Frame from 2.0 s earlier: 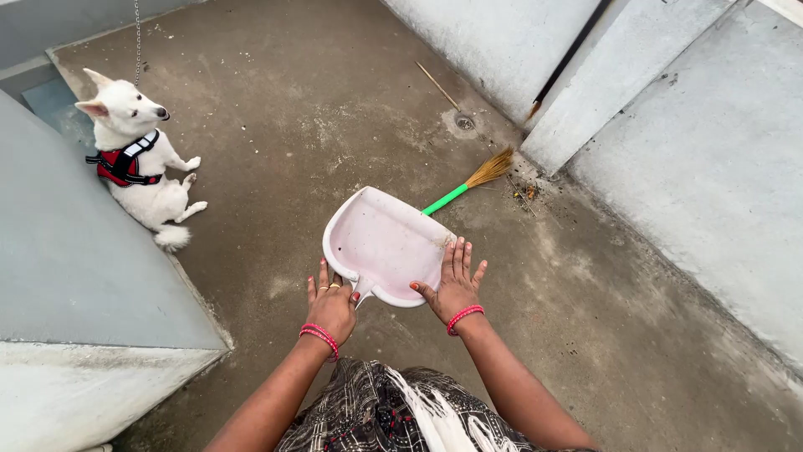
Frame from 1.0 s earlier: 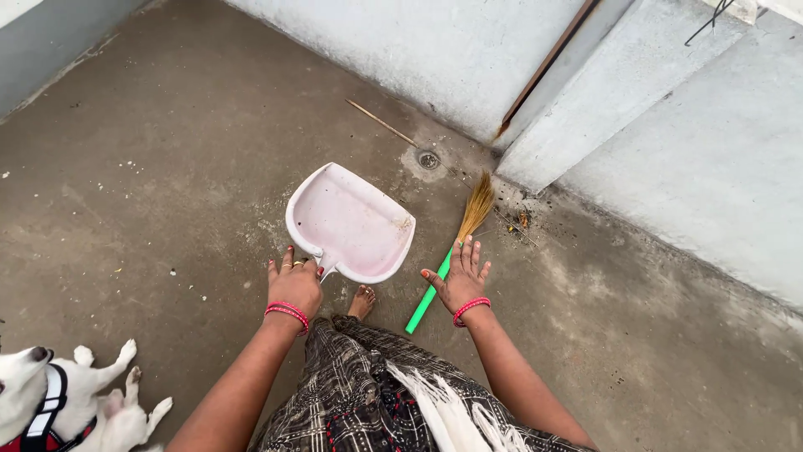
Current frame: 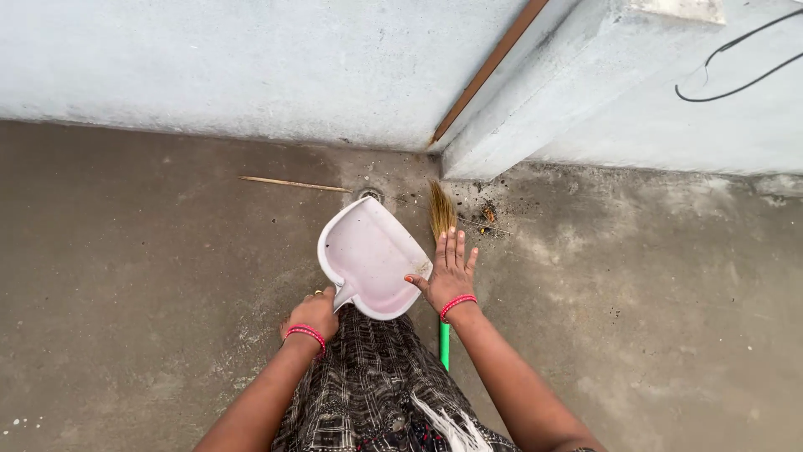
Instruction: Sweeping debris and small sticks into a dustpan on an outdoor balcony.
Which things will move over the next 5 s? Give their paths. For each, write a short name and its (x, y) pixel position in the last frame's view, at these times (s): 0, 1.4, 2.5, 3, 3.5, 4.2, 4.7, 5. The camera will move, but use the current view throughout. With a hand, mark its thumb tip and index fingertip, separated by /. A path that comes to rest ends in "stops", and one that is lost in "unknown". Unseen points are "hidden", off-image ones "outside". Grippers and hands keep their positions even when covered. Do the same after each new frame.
pale pink plastic dustpan: (371, 259) (330, 221) (334, 210) (337, 212) (342, 207) (349, 205) stops
flat wooden stick: (294, 183) (325, 186) (386, 194) (395, 219) (394, 224) (393, 222) (393, 221) (402, 220)
left hand: (331, 312)/(329, 297) (308, 230)/(307, 224) (318, 224)/(315, 215) (317, 218)/(315, 216) (326, 211)/(320, 207) (334, 207)/(332, 206) (331, 208)/(328, 208) (329, 209)/(326, 208)
right hand: (405, 274)/(444, 229) (371, 193)/(370, 187) (416, 211)/(420, 209) (423, 243)/(421, 236) (422, 248)/(421, 240) (420, 247)/(420, 241) (418, 249)/(417, 242) (425, 248)/(424, 241)

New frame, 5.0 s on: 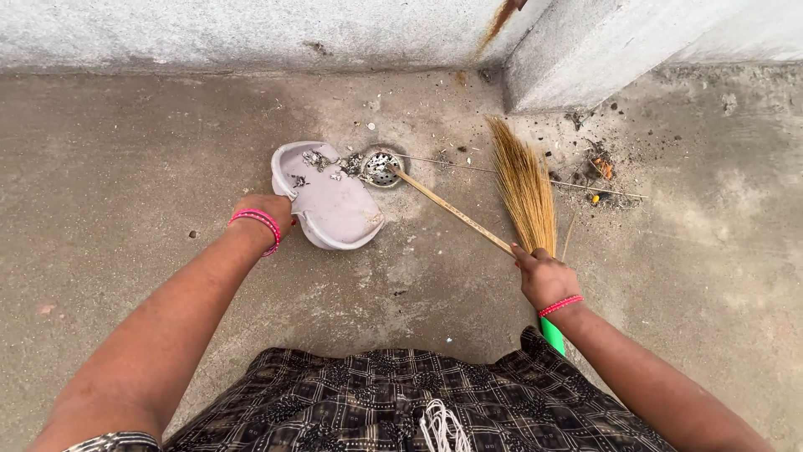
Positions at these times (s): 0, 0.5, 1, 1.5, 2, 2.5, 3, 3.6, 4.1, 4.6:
pale pink plastic dustpan: (325, 196) (320, 200) (318, 201) (322, 197) (334, 173) (332, 171) stops
flat wooden stick: (458, 213) (441, 203) (436, 214) (426, 229) (436, 173) (443, 198) (432, 199) (446, 191) (442, 189) (429, 196)
left hand: (283, 216)/(276, 215) (276, 223)/(272, 222) (269, 225)/(268, 218) (277, 226)/(278, 210) (295, 197)/(292, 188) (291, 194)/(288, 188) (288, 196)/(285, 192) (285, 197)/(282, 191) (287, 193)/(283, 190) (290, 191)/(284, 188)
right hand: (518, 265)/(511, 248) (506, 260)/(496, 240) (517, 276)/(498, 249) (508, 278)/(492, 259) (492, 231)/(494, 217) (502, 244)/(500, 230) (501, 246)/(496, 230) (503, 244)/(497, 227) (499, 243)/(496, 225) (493, 243)/(489, 227)

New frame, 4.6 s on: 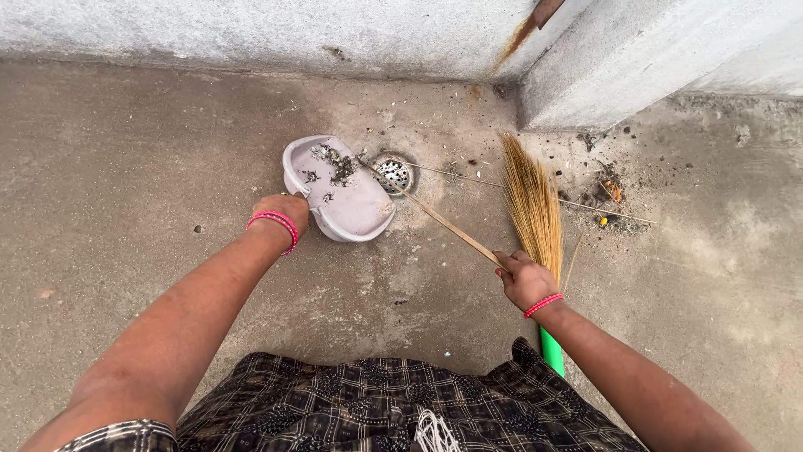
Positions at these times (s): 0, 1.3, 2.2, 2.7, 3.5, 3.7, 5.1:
pale pink plastic dustpan: (336, 190) (348, 183) (408, 217) (494, 206) (549, 204) (527, 208) (429, 243)
grass broom with green handle: (542, 241) (542, 241) (542, 241) (542, 241) (542, 241) (542, 241) (595, 302)
flat wooden stick: (437, 217) (475, 183) (627, 221) (644, 169) (704, 143) (689, 152) (609, 243)
left hand: (297, 204)/(292, 201) (307, 210)/(305, 193) (364, 243)/(364, 217) (465, 242)/(457, 215) (526, 231)/(524, 206) (507, 237)/(501, 213) (373, 184)/(372, 180)
right hand: (499, 270)/(496, 253) (544, 247)/(539, 230) (634, 297)/(641, 290) (639, 216)/(641, 208) (681, 206)/(684, 191) (686, 208)/(683, 192) (541, 355)/(559, 342)

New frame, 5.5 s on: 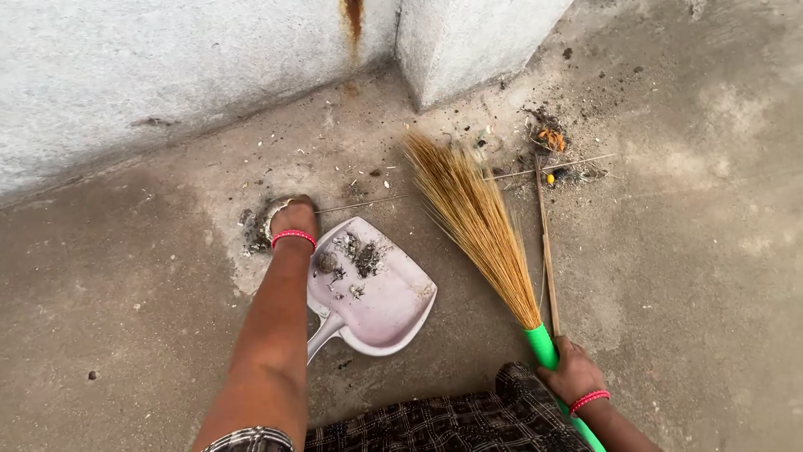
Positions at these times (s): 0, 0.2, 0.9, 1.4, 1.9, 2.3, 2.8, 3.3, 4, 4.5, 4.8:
grass broom with green handle: (528, 316) (523, 317) outside stops
long thin twig: (464, 183) (464, 184) (227, 384) outside (201, 391) (262, 304) (286, 351) (93, 359) (361, 366) (304, 277) (325, 255)
left hand: (304, 214)/(302, 211) (291, 219)/(292, 222) outside outside (42, 371)/(56, 360) (305, 344)/(306, 335) (333, 346)/(350, 311) (180, 320)/(181, 296) (233, 371)/(250, 347) (244, 333)/(254, 311) (303, 334)/(306, 325)
right hand: (539, 371)/(556, 344) (532, 361)/(550, 338) (384, 229)/(369, 209) (330, 236)/(339, 197) (312, 252)/(313, 231) (259, 243)/(258, 236) (259, 270)/(246, 245) (265, 329)/(264, 323) (312, 306)/(292, 308) (361, 250)/(360, 239) (341, 221)/(349, 212)

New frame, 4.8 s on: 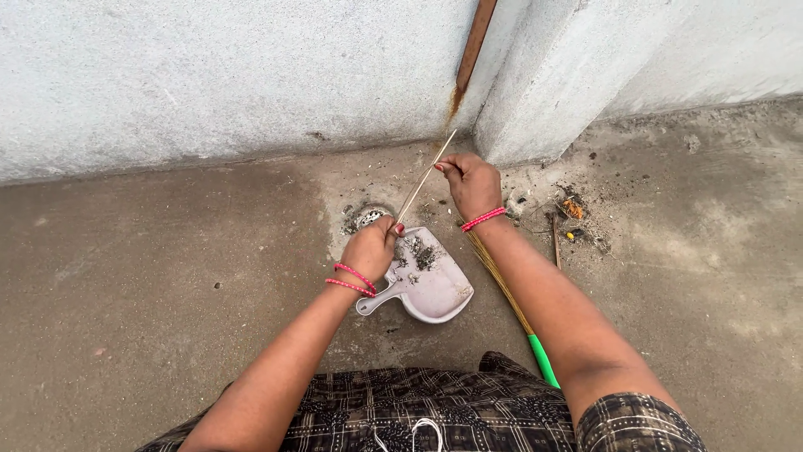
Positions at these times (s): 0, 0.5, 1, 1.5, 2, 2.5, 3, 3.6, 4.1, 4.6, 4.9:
grass broom with green handle: (519, 315) (519, 315) (519, 315) (519, 315) (519, 315) (519, 315) (519, 315) (519, 315) (519, 315) (539, 317) (519, 293)
flat wooden stick: (557, 245) (557, 245) (557, 245) (557, 245) (557, 245) (557, 245) (569, 271) (556, 231) (434, 209) (439, 206) (448, 216)
long thin twig: (423, 182) (412, 182) (414, 200) (382, 213) (411, 240) (419, 286) stops
left hand: (396, 227)/(396, 228) (401, 226)/(409, 216) (386, 227)/(386, 233) (375, 212)/(385, 217) (409, 254)/(407, 255) (411, 293)/(409, 274) (393, 312)/(375, 270) (436, 300)/(435, 282) (393, 281)/(391, 261) (383, 271)/(381, 260) (387, 277)/(391, 263)
right hand: (436, 166)/(440, 166) (417, 183)/(428, 162) (411, 213)/(401, 199) (390, 218)/(386, 215) (417, 244)/(412, 234) (436, 278)/(430, 266) (564, 330)/(575, 324) (549, 304)/(550, 291) (464, 299)/(459, 285) (535, 343)/(553, 332) (513, 315)/(529, 300)

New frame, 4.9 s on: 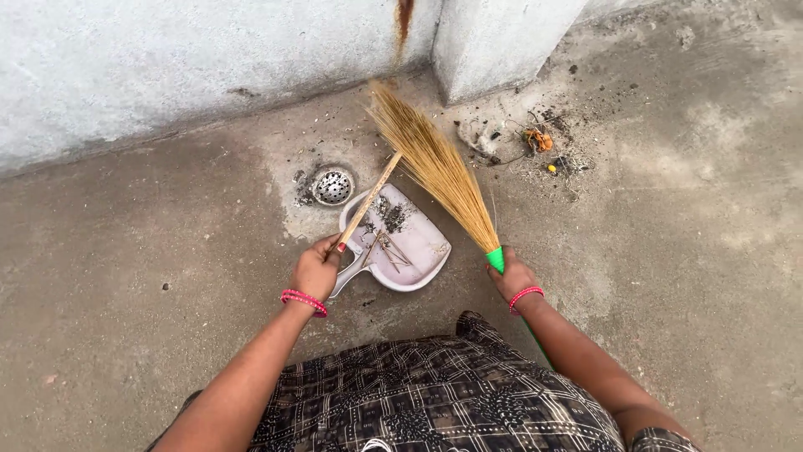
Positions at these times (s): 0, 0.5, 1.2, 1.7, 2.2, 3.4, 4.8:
grass broom with green handle: (491, 246) (639, 224) (676, 183) (610, 155) (575, 196) stops
flat wooden stick: (368, 202) (402, 153) (412, 146) (449, 117) (675, 78) (737, 7) (666, 47)
left hand: (338, 253)/(342, 236) (336, 251)/(324, 261) (346, 257)/(349, 256) (369, 233)/(367, 216) (581, 191)/(573, 168) (506, 214)/(508, 203) (500, 217)/(506, 204)
right hand: (488, 267)/(503, 248) (602, 287)/(641, 270) (614, 243)/(637, 251) (605, 262)/(637, 246) (570, 212)/(551, 201) (682, 83)/(685, 77) (699, 126)/(698, 118)

